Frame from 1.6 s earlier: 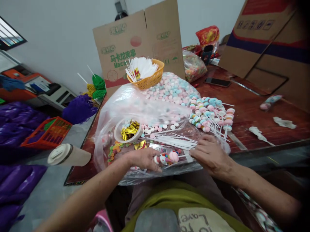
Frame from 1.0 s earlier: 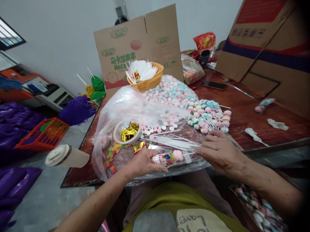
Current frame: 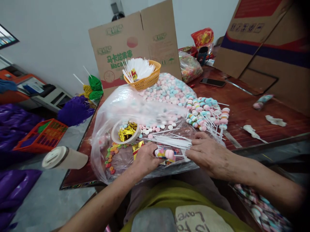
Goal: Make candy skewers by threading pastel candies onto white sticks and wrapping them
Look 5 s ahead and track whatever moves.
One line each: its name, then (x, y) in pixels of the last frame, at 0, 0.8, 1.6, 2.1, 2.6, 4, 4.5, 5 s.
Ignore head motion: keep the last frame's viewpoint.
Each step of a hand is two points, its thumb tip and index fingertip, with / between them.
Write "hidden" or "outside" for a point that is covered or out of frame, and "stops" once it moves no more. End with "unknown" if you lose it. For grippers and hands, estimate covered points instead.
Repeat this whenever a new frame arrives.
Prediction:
pastel candy skewer: (165, 154) (168, 161) (160, 170) (157, 178) (143, 181) (114, 172) (110, 172) (137, 167)
clear printed candy wrapper: (159, 154) (167, 162) (160, 170) (157, 178) (143, 181) (114, 172) (110, 172) (137, 167)
gold twist tie: hidden hidden hidden hidden hidden hidden (119, 138) (141, 150)
left hand: (164, 158)/(159, 158) (178, 169)/(172, 165) (164, 152)/(165, 163) (165, 167)/(166, 173) (156, 170)/(150, 173) (114, 162)/(117, 169) (109, 159)/(114, 162) (133, 153)/(135, 154)
right hand: (195, 158)/(194, 163) (183, 160)/(182, 163) (175, 148)/(173, 151) (159, 160)/(164, 166) (157, 165)/(147, 164) (123, 129)/(125, 127) (118, 138)/(120, 139) (141, 152)/(142, 148)

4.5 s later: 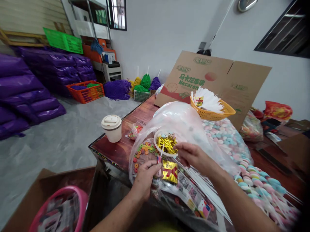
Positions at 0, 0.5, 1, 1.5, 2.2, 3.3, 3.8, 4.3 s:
pastel candy skewer: (156, 177) (185, 196) (190, 199) (186, 205) (209, 196) (242, 229) hidden hidden
clear printed candy wrapper: (156, 177) (185, 196) (190, 199) (186, 205) (209, 196) (242, 229) hidden hidden
clear printed candy wrapper: hidden hidden hidden hidden hidden hidden (198, 199) (207, 187)
gold twist tie: (174, 149) (192, 180) (201, 187) (193, 189) (210, 188) hidden hidden hidden
left hand: (163, 164)/(162, 169) (194, 180)/(192, 182) (200, 183)/(197, 184) (197, 192)/(195, 203) (204, 189)/(187, 173) outside (203, 197)/(200, 195) (206, 188)/(201, 190)
right hand: (176, 149)/(172, 149) (194, 183)/(190, 176) (211, 193)/(206, 195) (193, 191)/(198, 168) (212, 197)/(206, 199) outside outside (212, 193)/(212, 189)

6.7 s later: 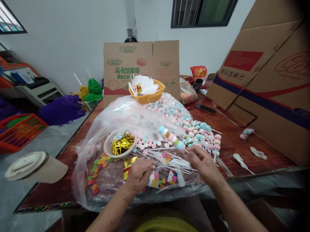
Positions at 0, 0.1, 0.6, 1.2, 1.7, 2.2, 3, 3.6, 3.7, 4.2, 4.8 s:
pastel candy skewer: (171, 138) (180, 142) (188, 163) (192, 174) (197, 169) (196, 171) (194, 173) (186, 174) (183, 173) (167, 188) (156, 191)
clear printed candy wrapper: (160, 158) (158, 159) (159, 162) (162, 167) (165, 166) (166, 167) (163, 168) (164, 171) (169, 172) (167, 188) (157, 189)
left hand: (153, 167)/(157, 167) (150, 166)/(155, 165) (151, 165)/(155, 165) (154, 168)/(157, 171) (156, 168)/(159, 169) (157, 170)/(160, 172) (155, 166)/(153, 170) (162, 170)/(160, 173) (166, 173)/(165, 167) (189, 200)/(184, 186) (163, 177)/(163, 176)
right hand: (186, 152)/(185, 156) (201, 154)/(196, 154) (217, 170)/(209, 168) (225, 176)/(218, 177) (228, 175)/(221, 176) unknown

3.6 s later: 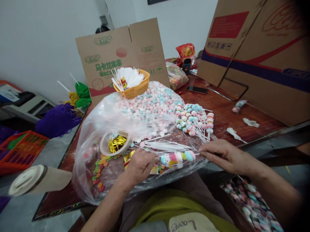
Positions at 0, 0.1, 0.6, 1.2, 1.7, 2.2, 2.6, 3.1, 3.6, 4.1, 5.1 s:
pastel candy skewer: (178, 157) (176, 157) (162, 174) (151, 179) (145, 188) (144, 196) (133, 204) (100, 193) (101, 191) (117, 181) (119, 190)
clear printed candy wrapper: (158, 159) (163, 159) (162, 174) (152, 176) (145, 188) (144, 196) (133, 204) (100, 193) (101, 191) (117, 181) (119, 190)
gold twist tie: hidden hidden hidden hidden hidden hidden hidden hidden hidden (112, 141) (123, 171)
left hand: (155, 159)/(155, 162) (159, 161)/(159, 155) (183, 180)/(179, 168) (156, 165)/(158, 164) (151, 163)/(152, 173) (155, 180)/(154, 187) (149, 193)/(146, 201) (104, 183)/(110, 183) (98, 173)/(103, 172) (115, 164)/(117, 164) (115, 173)/(120, 181)
right hand: (204, 154)/(203, 159) (201, 154)/(203, 160) (179, 161)/(181, 164) (173, 152)/(180, 158) (157, 160)/(157, 160) (151, 169)/(155, 172) (154, 184)/(152, 187) (109, 149)/(114, 150) (111, 149)/(114, 152) (117, 145)/(117, 147) (120, 174)/(124, 172)

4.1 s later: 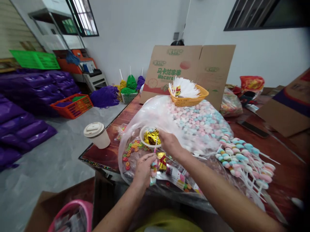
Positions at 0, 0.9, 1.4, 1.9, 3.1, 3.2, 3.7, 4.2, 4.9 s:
pastel candy skewer: (154, 171) (156, 180) (163, 184) (182, 176) hidden hidden hidden hidden hidden
clear printed candy wrapper: (154, 171) (156, 180) (163, 184) (182, 176) hidden hidden hidden hidden hidden
clear printed candy wrapper: hidden hidden hidden hidden (192, 181) (190, 174) (204, 172) (198, 159) (195, 160)
gold twist tie: (158, 134) (162, 165) (166, 167) hidden hidden hidden hidden hidden hidden
left hand: (158, 156)/(156, 156) (160, 163)/(159, 173) (167, 164)/(159, 163) (162, 154)/(167, 158) (197, 180)/(195, 177) (197, 176)/(194, 176) (203, 177)/(197, 177) (193, 163)/(193, 168) (187, 160)/(188, 164)
right hand: (160, 140)/(159, 141) (160, 167)/(162, 167) (168, 167)/(169, 174) (188, 171)/(187, 179) unknown

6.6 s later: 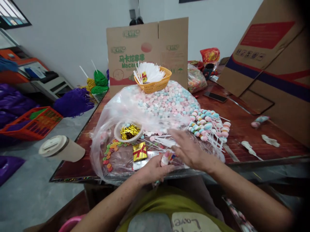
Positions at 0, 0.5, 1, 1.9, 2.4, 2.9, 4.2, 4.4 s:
pastel candy skewer: (162, 166) (158, 171) (144, 182) (109, 178) (131, 177) (145, 183) (163, 152) (156, 146)
clear printed candy wrapper: (162, 166) (158, 171) (144, 182) (109, 178) (131, 177) (145, 183) (163, 152) (156, 146)
gold twist tie: hidden hidden hidden hidden (131, 158) (148, 165) hidden hidden
left hand: (175, 166)/(174, 163) (165, 163)/(167, 169) (156, 166)/(154, 165) (108, 161)/(112, 165) (133, 158)/(133, 161) (147, 166)/(148, 170) (142, 149)/(160, 163) (160, 156)/(166, 157)
right hand: (172, 150)/(164, 141) (165, 158)/(168, 161) (157, 168)/(149, 165) (122, 132)/(123, 129) (131, 160)/(137, 166) (148, 167)/(146, 165) (162, 158)/(161, 163) (157, 159)/(160, 166)

